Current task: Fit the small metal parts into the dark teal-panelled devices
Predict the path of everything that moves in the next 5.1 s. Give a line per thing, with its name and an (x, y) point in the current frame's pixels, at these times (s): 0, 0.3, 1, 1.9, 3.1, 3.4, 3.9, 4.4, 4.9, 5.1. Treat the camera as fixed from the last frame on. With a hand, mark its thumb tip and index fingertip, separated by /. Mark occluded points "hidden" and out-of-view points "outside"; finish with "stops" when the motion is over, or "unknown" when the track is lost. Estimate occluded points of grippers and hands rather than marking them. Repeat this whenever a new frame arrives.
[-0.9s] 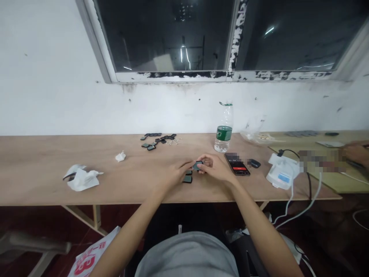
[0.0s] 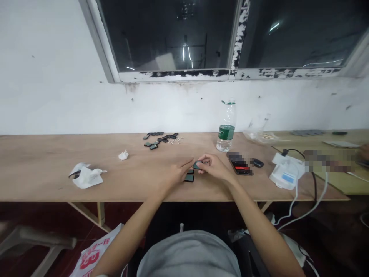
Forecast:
dark teal-panelled device: (197, 165) (200, 171) hidden hidden hidden hidden (204, 177) stops
dark teal-panelled device: (189, 178) (189, 178) (188, 178) (188, 168) (188, 178) stops
left hand: (191, 170)/(197, 162) (181, 162)/(185, 162) (176, 170)/(179, 165) (184, 168)/(189, 166) (170, 160)/(173, 161) (171, 170)/(174, 166) (173, 171)/(176, 167) (175, 170)/(177, 167) (175, 171)/(178, 164) (180, 169)/(182, 165)
right hand: (196, 163)/(198, 163) (200, 170)/(202, 168) (191, 176)/(194, 177) (191, 168)/(189, 165) (190, 175)/(188, 174) (194, 175)/(191, 174) (208, 179)/(203, 180) (194, 181)/(189, 182) (205, 180)/(202, 181) (205, 178)/(202, 180)

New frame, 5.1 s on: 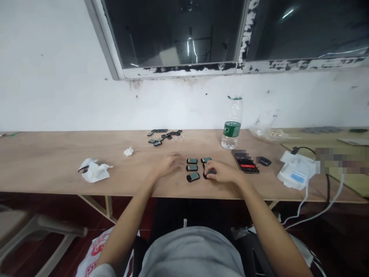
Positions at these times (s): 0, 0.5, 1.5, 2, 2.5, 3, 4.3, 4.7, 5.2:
dark teal-panelled device: hidden (209, 165) (200, 161) (199, 160) (206, 162) (208, 168) hidden hidden hidden
left hand: (184, 166)/(186, 162) (197, 180)/(199, 181) (190, 163)/(199, 161) (191, 162)/(198, 158) (177, 154)/(178, 156) (175, 168)/(176, 164) (174, 166)/(175, 164) (175, 165)/(175, 164) (186, 161)/(192, 160)
right hand: (209, 175)/(206, 177) (213, 166)/(213, 169) (200, 160)/(198, 158) (198, 157)/(197, 157) (208, 158)/(209, 157) (210, 167)/(211, 168) (195, 169)/(191, 166) (195, 168)/(192, 167) (193, 161)/(190, 159)

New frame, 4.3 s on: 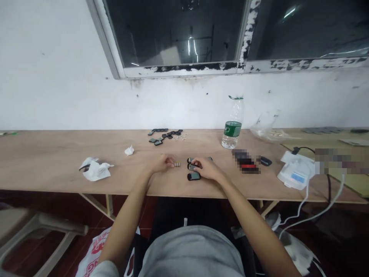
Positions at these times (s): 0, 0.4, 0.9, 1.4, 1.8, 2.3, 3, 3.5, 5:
left hand: (175, 166)/(176, 163) (175, 165)/(176, 164) (187, 161)/(192, 159) (187, 161)/(196, 159) (184, 159)/(193, 158) (186, 161)/(194, 160) (186, 159)/(191, 157) (169, 164)/(173, 159) (171, 165)/(173, 159)
right hand: (195, 169)/(191, 165) (196, 167)/(193, 166) (194, 160)/(191, 159) (194, 159)/(193, 157) (193, 158)/(193, 157) (194, 159)/(193, 157) (195, 160)/(193, 158) (196, 165)/(194, 165) (210, 157)/(209, 156)

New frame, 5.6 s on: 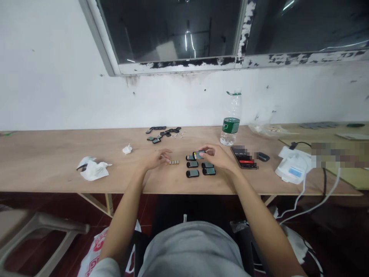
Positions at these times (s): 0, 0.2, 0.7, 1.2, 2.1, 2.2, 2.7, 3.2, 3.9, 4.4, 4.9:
dark teal-panelled device: (199, 155) (197, 155) (195, 155) (195, 154) (206, 159) (206, 159) hidden hidden hidden hidden hidden
left hand: (169, 161)/(172, 154) (173, 155)/(176, 152) (187, 157)/(194, 152) (182, 156)/(194, 152) (163, 163)/(167, 158) (164, 164)/(167, 159) (169, 165)/(171, 159) (170, 164)/(171, 157) (168, 161)/(170, 157) (181, 157)/(184, 155) (185, 156)/(193, 151)
right hand: (200, 153)/(198, 152) (199, 154)/(197, 152) (195, 153)/(194, 151) (194, 153)/(194, 151) (210, 158)/(208, 157) (209, 158)/(206, 158) (195, 162)/(189, 159) (197, 162)/(192, 160) (198, 160)/(194, 158) (193, 157)/(191, 155) (193, 154)/(192, 152)

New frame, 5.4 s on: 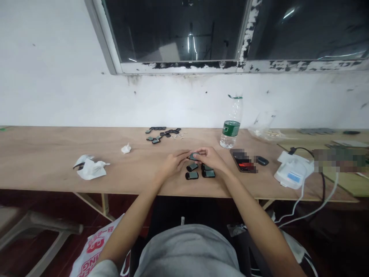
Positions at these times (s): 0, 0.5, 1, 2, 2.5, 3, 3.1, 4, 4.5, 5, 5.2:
dark teal-panelled device: hidden hidden hidden (206, 161) (206, 161) (206, 161) (206, 161) (208, 160) (200, 152) (196, 155) (196, 156)
small metal part: hidden hidden hidden (167, 164) (167, 164) (167, 164) (167, 164) (165, 163) (186, 158) (189, 156) (189, 156)
left hand: (186, 158)/(193, 154) (169, 148)/(172, 149) unknown
right hand: (192, 155)/(191, 154) (192, 157)/(191, 155) (195, 162)/(190, 165) (214, 156)/(211, 154) (216, 161)/(213, 161) (216, 160)/(211, 158) (213, 159)/(208, 155) (210, 161)/(207, 158) (201, 152)/(196, 149) (197, 154)/(193, 150) (196, 155)/(192, 150)

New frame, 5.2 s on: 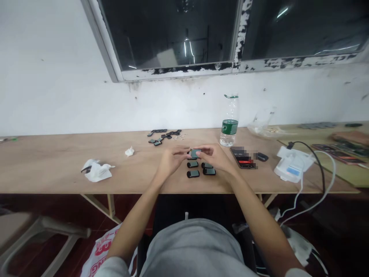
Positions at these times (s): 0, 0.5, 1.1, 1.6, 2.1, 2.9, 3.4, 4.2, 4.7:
dark teal-panelled device: (206, 165) (206, 165) (206, 165) (207, 165) (207, 163) (198, 156) (197, 157) (206, 160) (207, 163)
dark teal-panelled device: (195, 154) (194, 154) (207, 157) stops
small metal part: (170, 164) (170, 164) (170, 164) (170, 164) (170, 164) (188, 155) (189, 156) hidden hidden
left hand: (191, 155)/(191, 152) (192, 158)/(188, 153) (171, 165)/(170, 160) (171, 168)/(171, 162) (170, 166)/(170, 163) (192, 157)/(192, 154) (194, 159)/(194, 155) (184, 156)/(185, 154) (174, 162)/(175, 159)
right hand: (195, 153)/(191, 149) (196, 154)/(192, 151) (209, 156)/(207, 156) (208, 164)/(209, 164) (208, 164)/(208, 162) (198, 153)/(198, 153) (197, 155)/(196, 155) (208, 158)/(210, 158) (206, 164)/(211, 162)

